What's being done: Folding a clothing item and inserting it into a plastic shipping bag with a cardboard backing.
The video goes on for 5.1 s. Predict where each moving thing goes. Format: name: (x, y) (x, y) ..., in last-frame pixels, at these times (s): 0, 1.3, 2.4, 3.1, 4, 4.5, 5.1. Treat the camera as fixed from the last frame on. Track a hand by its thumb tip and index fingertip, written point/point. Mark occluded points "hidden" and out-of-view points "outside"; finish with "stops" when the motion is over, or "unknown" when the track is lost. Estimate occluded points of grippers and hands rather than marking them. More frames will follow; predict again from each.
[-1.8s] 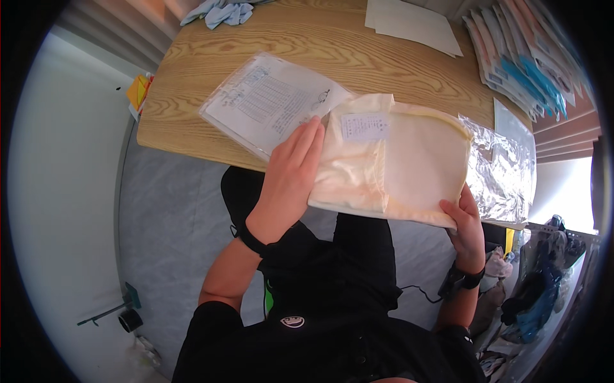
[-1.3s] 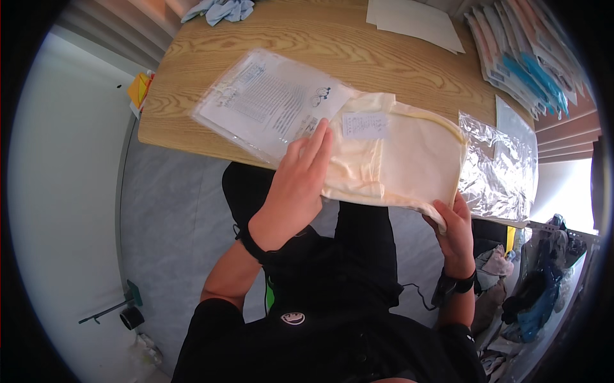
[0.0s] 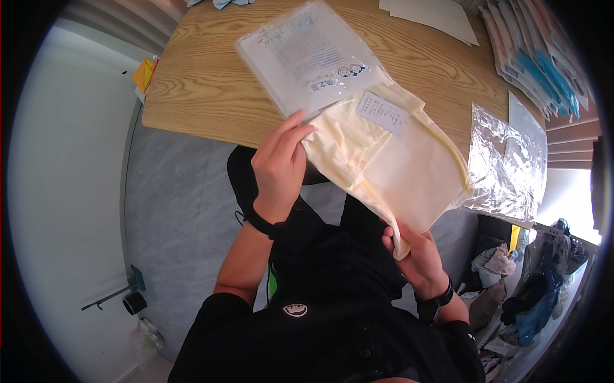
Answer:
cream garment folded around cardboard: (389, 163) (384, 165) (380, 170) (378, 162) (367, 166) (364, 151) (361, 127)
printed plastic packaging bag: (312, 62) (315, 63) (311, 68) (315, 69) (317, 57) (337, 79) (343, 86)
left hand: (300, 132)/(307, 122) (315, 129)/(300, 111) (316, 126)/(312, 123) (319, 148)/(315, 114) (351, 156)/(361, 143) (357, 180)/(367, 164) (365, 176)/(366, 154)
right hand: (404, 218)/(394, 210) (386, 221)/(373, 211) (372, 230)/(360, 212) (388, 208)/(369, 206) (364, 224)/(339, 211) (366, 200)/(347, 186) (354, 165)/(343, 143)

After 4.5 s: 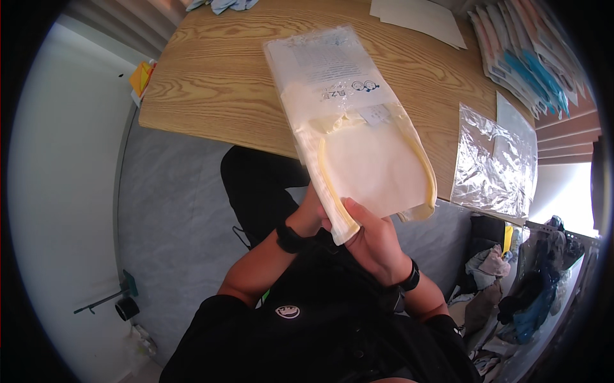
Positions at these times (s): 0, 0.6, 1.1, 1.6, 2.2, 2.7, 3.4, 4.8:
cream garment folded around cardboard: (353, 148) (350, 126) (342, 128) (326, 112) (324, 101) (314, 143) (351, 126) (376, 146)
printed plastic packaging bag: (328, 81) (334, 88) (328, 104) (326, 112) (323, 104) (314, 143) (349, 114) (379, 140)
left hand: (347, 179)/(357, 164) (355, 175)/(357, 155) (354, 184)/(359, 172) (353, 192)/(359, 200) (302, 154)/(311, 134) (283, 188)/(290, 183) (293, 96)/(288, 75) (328, 162)/(325, 150)
right hand: (356, 196)/(337, 184) (344, 162)/(333, 143) (373, 173)/(356, 170) (354, 143)/(343, 139) (365, 150)/(370, 121) (362, 221)/(375, 164) (401, 189)/(399, 161) (396, 183)/(393, 170)

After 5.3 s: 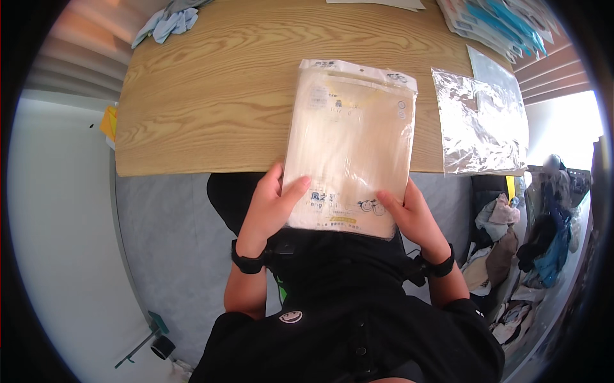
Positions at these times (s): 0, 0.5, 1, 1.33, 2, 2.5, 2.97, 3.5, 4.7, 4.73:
cream garment folded around cardboard: (349, 155) (351, 161) (359, 152) (371, 128) hidden hidden hidden hidden hidden hidden
printed plastic packaging bag: (350, 148) (351, 154) (360, 145) (373, 117) hidden hidden hidden hidden hidden hidden
clear crinkled plastic bag: (480, 124) (480, 124) (480, 124) (480, 124) (480, 124) (480, 124) (480, 124) (480, 124) (482, 111) (483, 111)
left hand: (311, 177)/(307, 167) (314, 192)/(310, 183) (326, 185)/(316, 180) (324, 190)/(313, 175) (344, 124)/(344, 115) (345, 127)/(344, 121) (346, 128)/(345, 123) (343, 131)/(340, 127) (225, 29)/(221, 17) (224, 26)/(220, 15)
right hand: (383, 189)/(381, 173) (383, 212)/(377, 199) (387, 216)/(382, 207) (415, 207)/(412, 198) unknown

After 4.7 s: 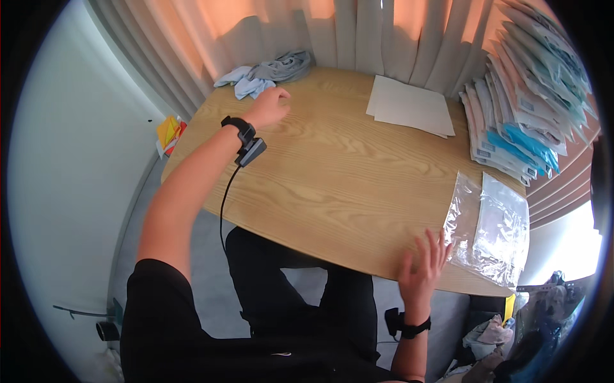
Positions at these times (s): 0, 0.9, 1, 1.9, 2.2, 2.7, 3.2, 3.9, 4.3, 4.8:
gray sleeveless shirt: (283, 66) (303, 68) (309, 76) (321, 258) (357, 261) (386, 248) (400, 259) (297, 298) (319, 288) (347, 222)
left hand: (293, 109)/(293, 98) (304, 76)/(303, 65) (306, 71)/(308, 58) (318, 159)/(337, 59) (371, 251)/(432, 179) (359, 259)/(357, 237) (368, 307)/(368, 287) (260, 286)/(239, 264) (231, 232)/(213, 199) (286, 155)/(288, 148)
right hand: (412, 252)/(420, 236) (397, 255)/(405, 242) (400, 252)/(407, 240) (367, 306)/(366, 286) (371, 246)/(370, 223) (452, 230)/(463, 227) (493, 261)/(490, 244) (356, 362)/(343, 323) (406, 338)/(415, 289) (444, 195)/(449, 180)

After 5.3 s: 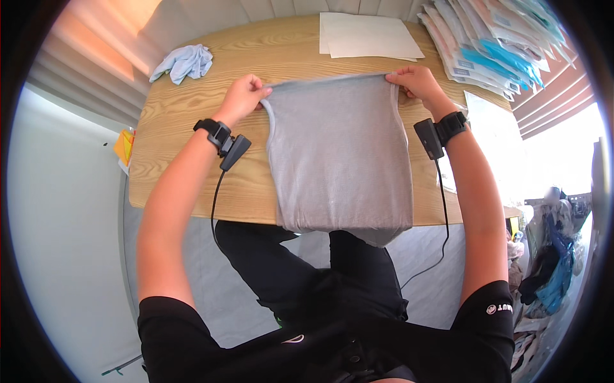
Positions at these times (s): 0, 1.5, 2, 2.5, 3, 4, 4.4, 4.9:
gray sleeveless shirt: (339, 158) (337, 143) stops
white cardboard sheet: (372, 36) (366, 36) (356, 32) (354, 22) (334, 111) stops
left hand: (274, 87)/(261, 88) (253, 63)/(251, 65) (253, 63)/(253, 64) (256, 62)/(258, 62) (284, 81)/(290, 70) (284, 88)/(292, 77) (287, 85)/(291, 76) (290, 89)/(291, 75)
right hand: (388, 77)/(396, 78) (421, 43)/(422, 45) (419, 40)/(411, 37) (424, 30)/(413, 23) (371, 68)/(371, 59) (376, 64)/(375, 53) stops

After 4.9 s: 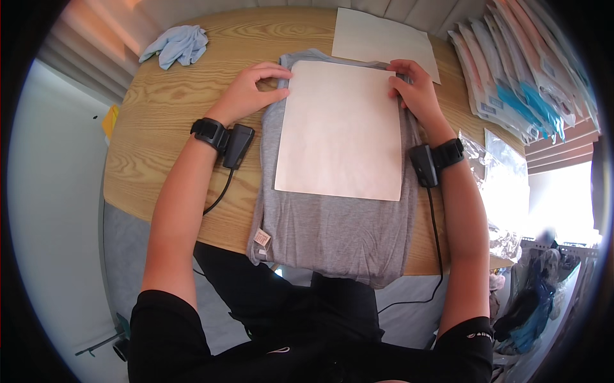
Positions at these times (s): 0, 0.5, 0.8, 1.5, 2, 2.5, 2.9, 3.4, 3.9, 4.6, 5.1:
left hand: (291, 92)/(294, 76) (291, 93)/(293, 75) (291, 93)/(294, 76) (293, 89)/(283, 83) (293, 81)/(295, 72) (303, 99)/(307, 78) (303, 103)/(306, 80) unknown

